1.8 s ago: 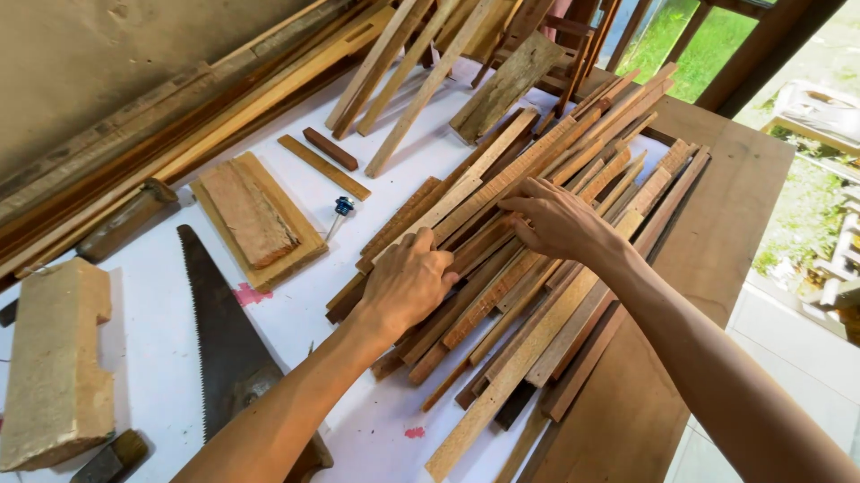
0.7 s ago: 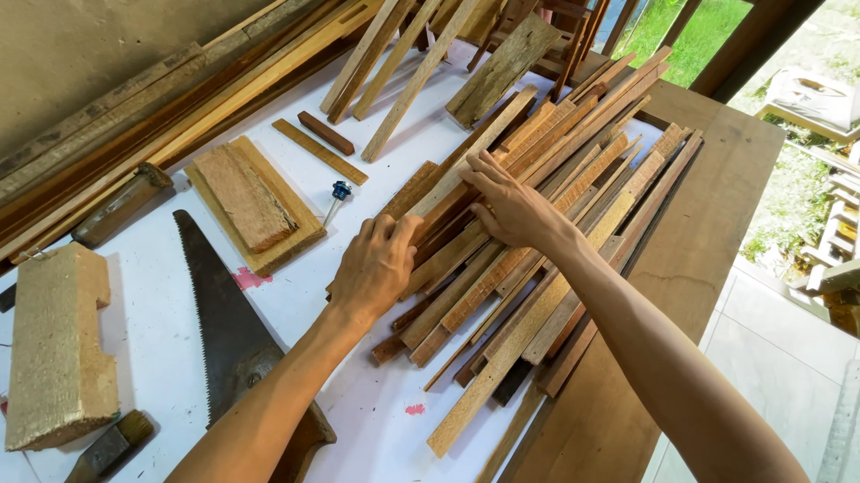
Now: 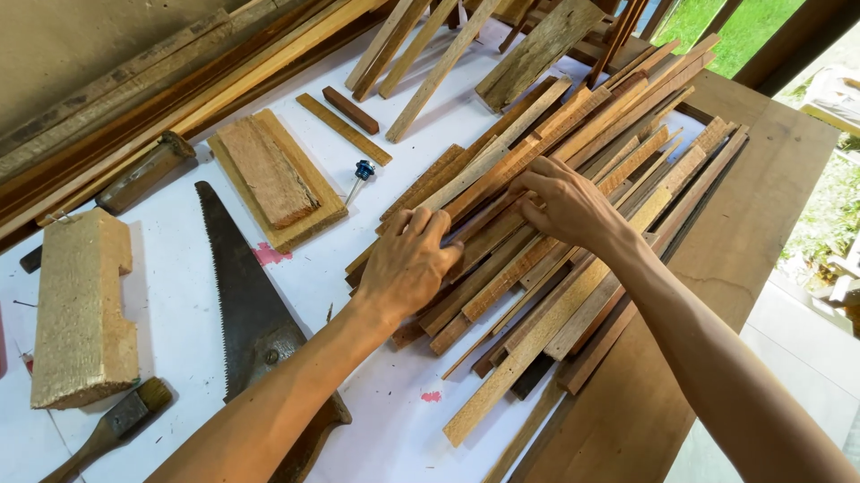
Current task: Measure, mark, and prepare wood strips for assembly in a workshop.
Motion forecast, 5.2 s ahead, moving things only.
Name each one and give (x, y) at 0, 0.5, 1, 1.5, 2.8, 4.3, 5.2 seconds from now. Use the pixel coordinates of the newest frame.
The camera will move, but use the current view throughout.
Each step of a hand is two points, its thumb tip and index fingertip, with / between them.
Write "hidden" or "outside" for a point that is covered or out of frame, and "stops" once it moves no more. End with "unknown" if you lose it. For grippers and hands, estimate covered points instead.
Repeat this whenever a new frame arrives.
pale flat wood strip: (564, 306) (564, 306) (564, 306) (594, 279) (546, 268) hidden hidden
left hand: (449, 247)/(446, 256) (460, 270)/(465, 253) (562, 325)/(556, 300) (601, 349)/(580, 335) (613, 349)/(605, 331) (520, 381)/(497, 345) (431, 256)/(416, 246)
right hand: (519, 199)/(515, 190) (520, 203)/(519, 199) (621, 283)/(620, 272) (640, 312)/(633, 293) (647, 286)/(652, 282) (574, 335)/(573, 306) (485, 192)/(472, 182)

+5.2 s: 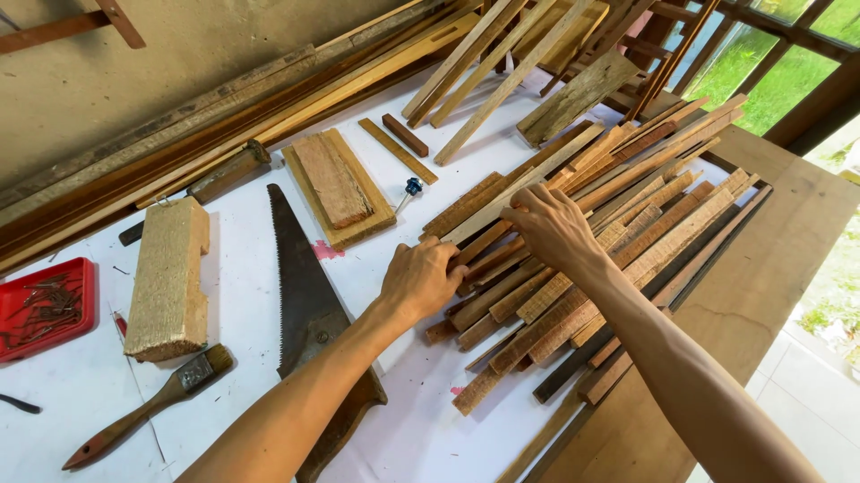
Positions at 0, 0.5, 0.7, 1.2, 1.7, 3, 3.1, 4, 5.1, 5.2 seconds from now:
notched reddish-brown wood strip: (524, 215) (545, 205) (526, 249) (302, 455) outside outside outside outside outside outside
left hand: (464, 270)/(451, 261) (492, 284)/(461, 249) (461, 332)/(424, 320) outside outside outside outside outside outside outside
right hand: (515, 220)/(504, 211) (544, 206)/(520, 203) (498, 270)/(485, 255) (354, 432)/(341, 402) outside outside outside outside outside outside

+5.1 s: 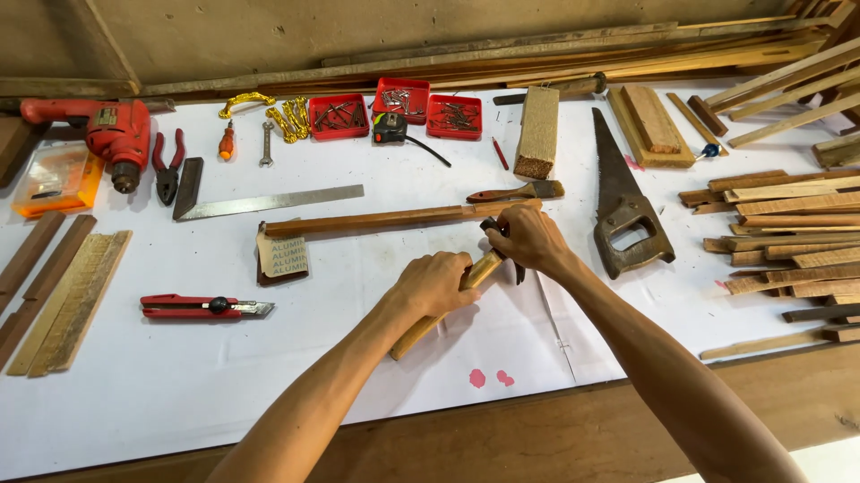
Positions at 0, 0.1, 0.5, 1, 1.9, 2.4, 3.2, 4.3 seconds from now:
notched reddish-brown wood strip: (403, 217) (403, 217) (403, 217) (403, 217) (422, 181) (338, 176) (440, 193) (424, 264)
claw hammer with wooden handle: (457, 288) (451, 269) (406, 178) (400, 175) (382, 178) stops
left hand: (474, 297)/(460, 282) (467, 279)/(456, 262) (421, 183)/(416, 165) (409, 177)/(408, 161) (457, 202)/(461, 183) (379, 211)/(369, 184) (447, 199)/(434, 161) (433, 261)/(428, 242)
right hand: (490, 234)/(505, 236) (492, 218)/(500, 218) (461, 149)/(479, 161) (452, 149)/(464, 159) (514, 211)/(514, 194) (436, 233)/(431, 218) (453, 251)/(453, 230) (452, 276)/(447, 237)

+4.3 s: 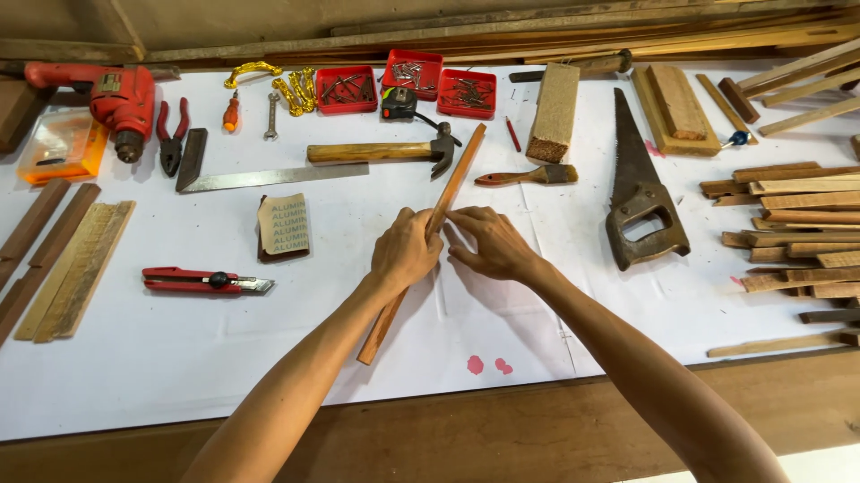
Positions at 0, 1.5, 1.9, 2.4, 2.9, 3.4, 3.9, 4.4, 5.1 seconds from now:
notched reddish-brown wood strip: (427, 239) (461, 219) stops
thick notched wood block: (554, 111) (579, 89) (612, 93) (618, 98) (593, 103) stops
red pencil: (512, 134) (512, 134) (512, 134) (530, 130) (549, 125) (453, 160) (399, 209) (406, 206) (391, 201)
left hand: (434, 237)/(430, 217) (572, 106)/(550, 98) (616, 119)/(605, 112) (579, 126)/(555, 126) (555, 128)/(545, 135) (459, 163)/(452, 165) (394, 216)/(389, 214) (416, 219)/(411, 209) (492, 188)/(492, 175)
right hand: (453, 253)/(449, 213) (571, 141)/(589, 87) (614, 146)/(620, 99) (597, 144)/(593, 116) (574, 146)/(573, 99) (478, 177)/(462, 138) (422, 227)/(413, 196) (444, 223)/(436, 190) (544, 186)/(540, 161)

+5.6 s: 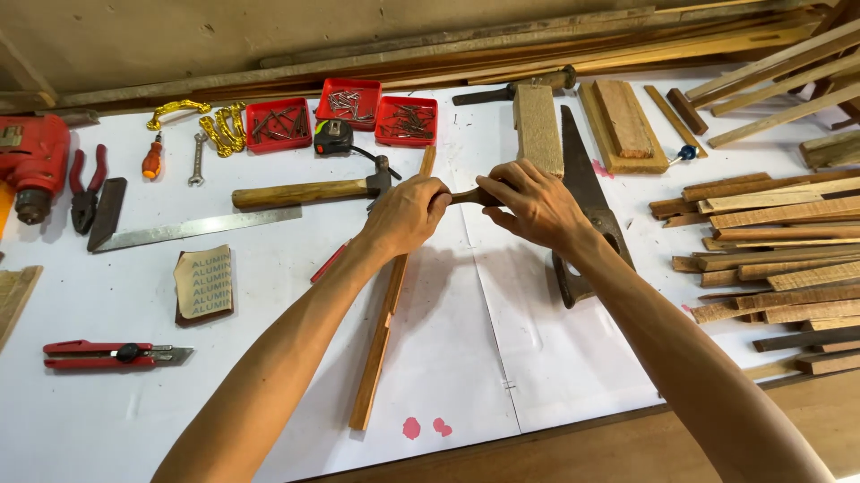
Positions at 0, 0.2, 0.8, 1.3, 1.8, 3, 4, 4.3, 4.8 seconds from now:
notched reddish-brown wood strip: (398, 276) (398, 276) (398, 276) (398, 276) (398, 276) (490, 253) (481, 238) (481, 233) (496, 239)
paintbrush with wooden handle: (470, 196) (432, 190) (283, 204) (251, 154) (234, 164) (227, 180) stops
left hand: (447, 197)/(441, 201) (405, 197)/(398, 197) (223, 226)/(226, 206) (199, 163)/(201, 150) (218, 164)/(220, 157) (488, 226)/(489, 247) (490, 236)/(479, 236) (497, 228)/(479, 227) (506, 237)/(493, 227)
right hand: (486, 213)/(478, 179) (459, 205)/(453, 164) (302, 209)/(271, 190) (261, 167)/(251, 138) (283, 175)/(277, 146) (487, 219)/(480, 211) (484, 201)/(470, 187) (486, 199)/(471, 185) (495, 220)/(479, 192)

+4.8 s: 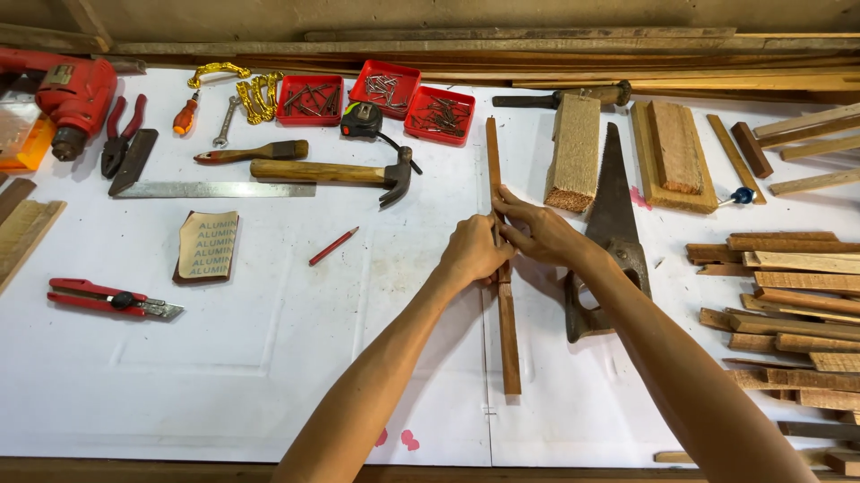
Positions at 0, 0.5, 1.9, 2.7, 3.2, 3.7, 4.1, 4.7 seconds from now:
notched reddish-brown wood strip: (503, 251) (482, 267) stops
red utility knife: (113, 299) (113, 299) (113, 299) (113, 299) (106, 302) (70, 289) (192, 255) (399, 251)
left hand: (513, 250)/(501, 238) (477, 281)/(453, 230) (298, 288)/(288, 283) (72, 324)/(73, 300) (97, 318)/(85, 297) (81, 307)/(43, 287) (200, 280)/(186, 251) (409, 277)/(403, 245)
right hand: (504, 232)/(492, 200) (484, 257)/(479, 225) (387, 280)/(379, 241) (133, 324)/(110, 287) (122, 318)/(120, 298) (106, 308)/(73, 278) (229, 274)/(203, 250) (446, 280)/(449, 240)

